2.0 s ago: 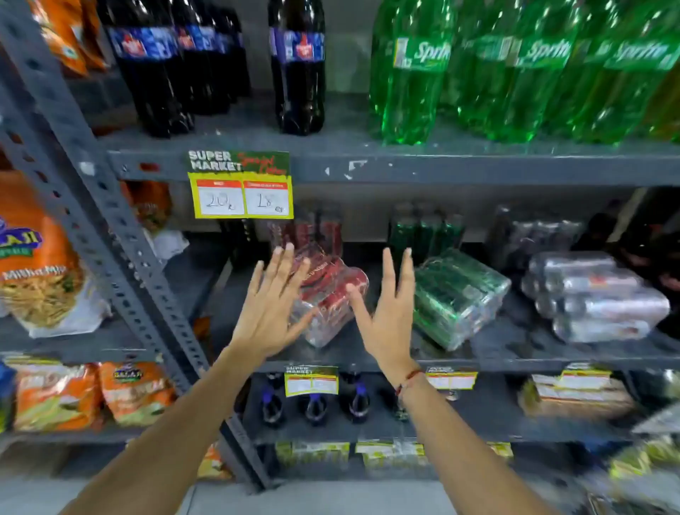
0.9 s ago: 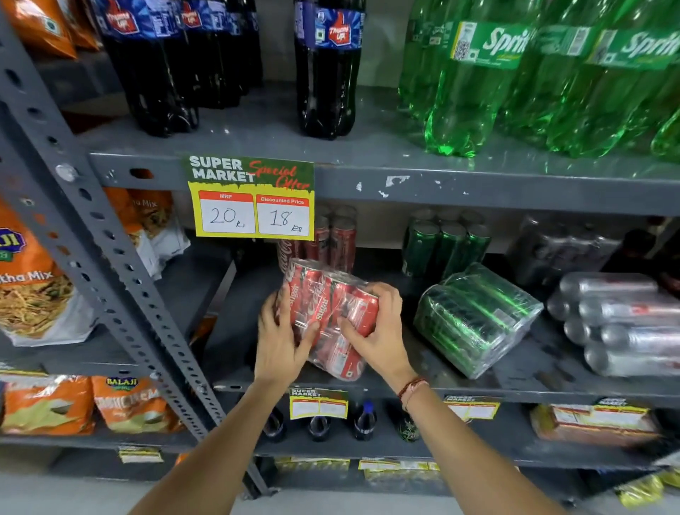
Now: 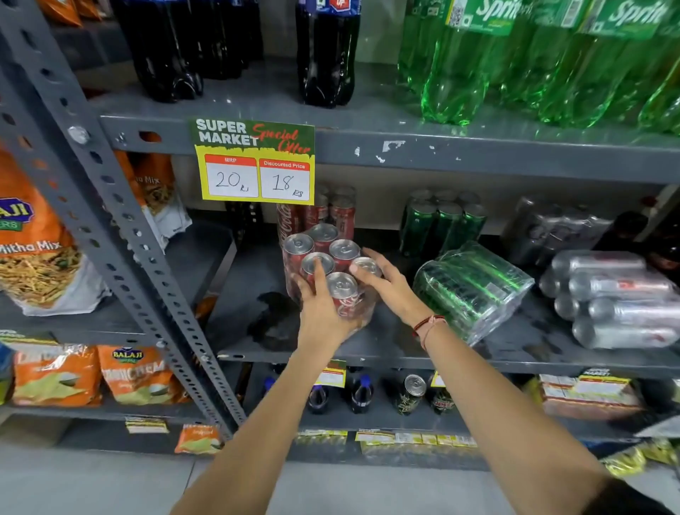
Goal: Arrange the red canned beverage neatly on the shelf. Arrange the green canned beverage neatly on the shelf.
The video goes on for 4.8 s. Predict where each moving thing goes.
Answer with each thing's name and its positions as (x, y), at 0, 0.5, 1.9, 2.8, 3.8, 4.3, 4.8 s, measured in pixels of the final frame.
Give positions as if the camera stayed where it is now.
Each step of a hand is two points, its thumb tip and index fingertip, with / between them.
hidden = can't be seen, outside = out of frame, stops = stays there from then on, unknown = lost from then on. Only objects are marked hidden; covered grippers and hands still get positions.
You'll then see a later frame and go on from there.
red Coca-Cola can six-pack: (329, 278) (307, 280) (305, 276) (269, 284) stops
left hand: (374, 310)/(319, 259) (262, 306)/(293, 242) (285, 303)/(279, 242) (507, 291)/(431, 261) (450, 335)/(424, 269) (501, 306)/(432, 276) (451, 263)/(440, 248)
right hand: (349, 269)/(359, 252) (284, 312)/(305, 282) (316, 299)/(334, 243) (482, 283)/(478, 246) (473, 328)/(528, 286) (488, 267)/(494, 235) (493, 303)/(491, 281)

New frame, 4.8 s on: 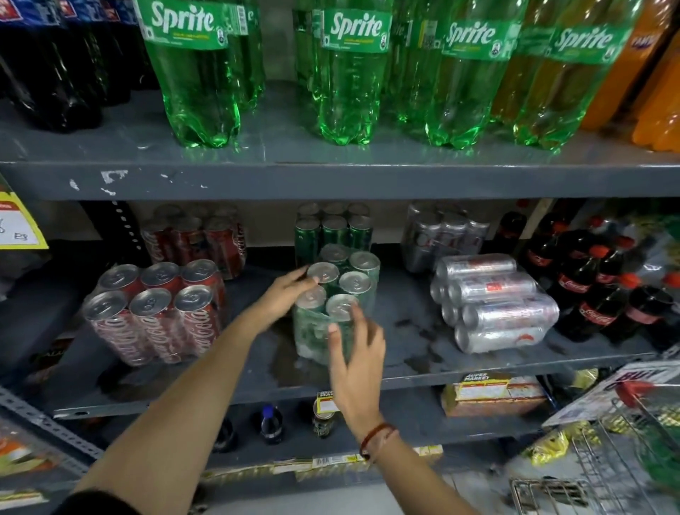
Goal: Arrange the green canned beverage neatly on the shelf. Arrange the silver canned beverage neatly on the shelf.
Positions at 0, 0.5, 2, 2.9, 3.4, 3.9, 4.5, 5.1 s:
silver Diet Coke can six-pack: (493, 302) (493, 302) (490, 305) (463, 295) (463, 297) (457, 301) (475, 290) (475, 293)
left hand: (318, 282)/(314, 266) (356, 319)/(304, 272) (506, 281)/(480, 249) (434, 269)/(417, 254) (422, 280)/(408, 280) (525, 326)/(465, 281) (462, 304)/(468, 252) (469, 308)/(463, 246)
right hand: (333, 327)/(349, 300) (351, 304)/(364, 255) (504, 299)/(532, 300) (454, 315)/(494, 277) (477, 270)/(487, 262) (447, 258)/(437, 244) (504, 269)/(510, 262) (494, 312)/(493, 252)

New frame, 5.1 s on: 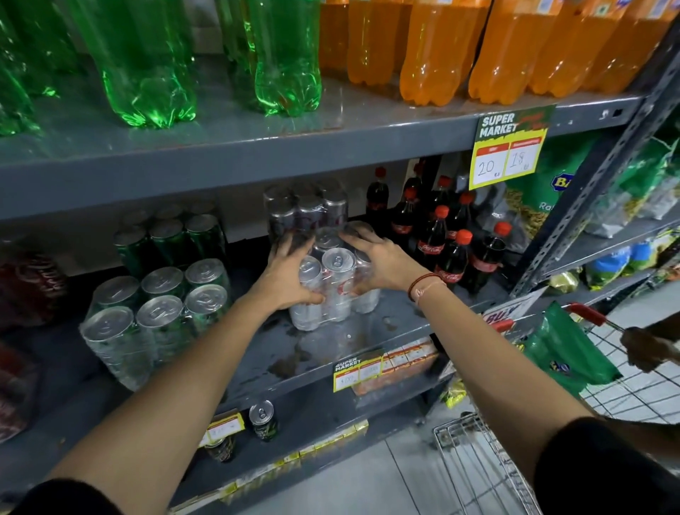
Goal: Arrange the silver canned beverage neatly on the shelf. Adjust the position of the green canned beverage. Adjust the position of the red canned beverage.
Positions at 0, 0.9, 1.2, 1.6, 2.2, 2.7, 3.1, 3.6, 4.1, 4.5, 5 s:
red Coca-Cola can six-pack: (15, 391) (15, 391) (15, 391) (15, 391) (15, 391) (15, 391) (15, 391) (15, 391) (15, 391) (15, 391) outside
green can six-pack: (157, 321) (157, 321) (157, 321) (157, 321) (157, 321) (158, 331) (164, 353) (160, 363) (158, 365) (133, 378) (133, 378)
silver Diet Coke can six-pack: (331, 278) (346, 302) (347, 301) (349, 304) (359, 294) stops
left hand: (323, 297)/(310, 231) (341, 332)/(324, 258) (341, 330)/(323, 255) (343, 333)/(324, 256) (158, 338)/(97, 260) (160, 353)/(125, 292) (167, 379)/(125, 308) (166, 385)/(125, 314) (166, 387)/(123, 315) (108, 378)/(60, 302) outside
right hand: (351, 295)/(343, 232) (373, 320)/(362, 257) (373, 318)/(362, 256) (373, 319)/(363, 256) (205, 341)/(221, 249) (171, 353)/(199, 270) (183, 376)/(207, 285) (185, 382)/(207, 291) (186, 383)/(208, 293) (126, 369)/(175, 281) outside

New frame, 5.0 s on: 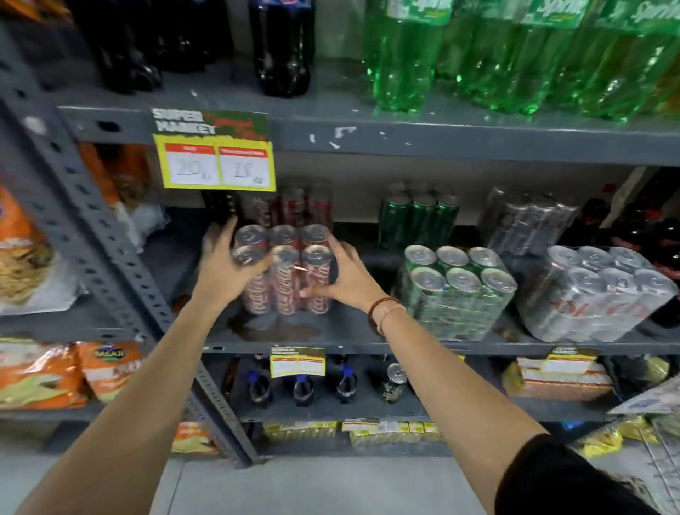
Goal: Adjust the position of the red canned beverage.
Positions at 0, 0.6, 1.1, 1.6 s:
red Coca-Cola can six-pack: (284, 268) (294, 274) (292, 286) (292, 285)
left hand: (274, 258)/(236, 219) (275, 297)/(254, 237) (274, 318)/(252, 253) (275, 317)/(251, 253)
right hand: (302, 291)/(326, 233) (288, 289)/(309, 239) (288, 310)/(309, 253) (290, 309)/(309, 252)

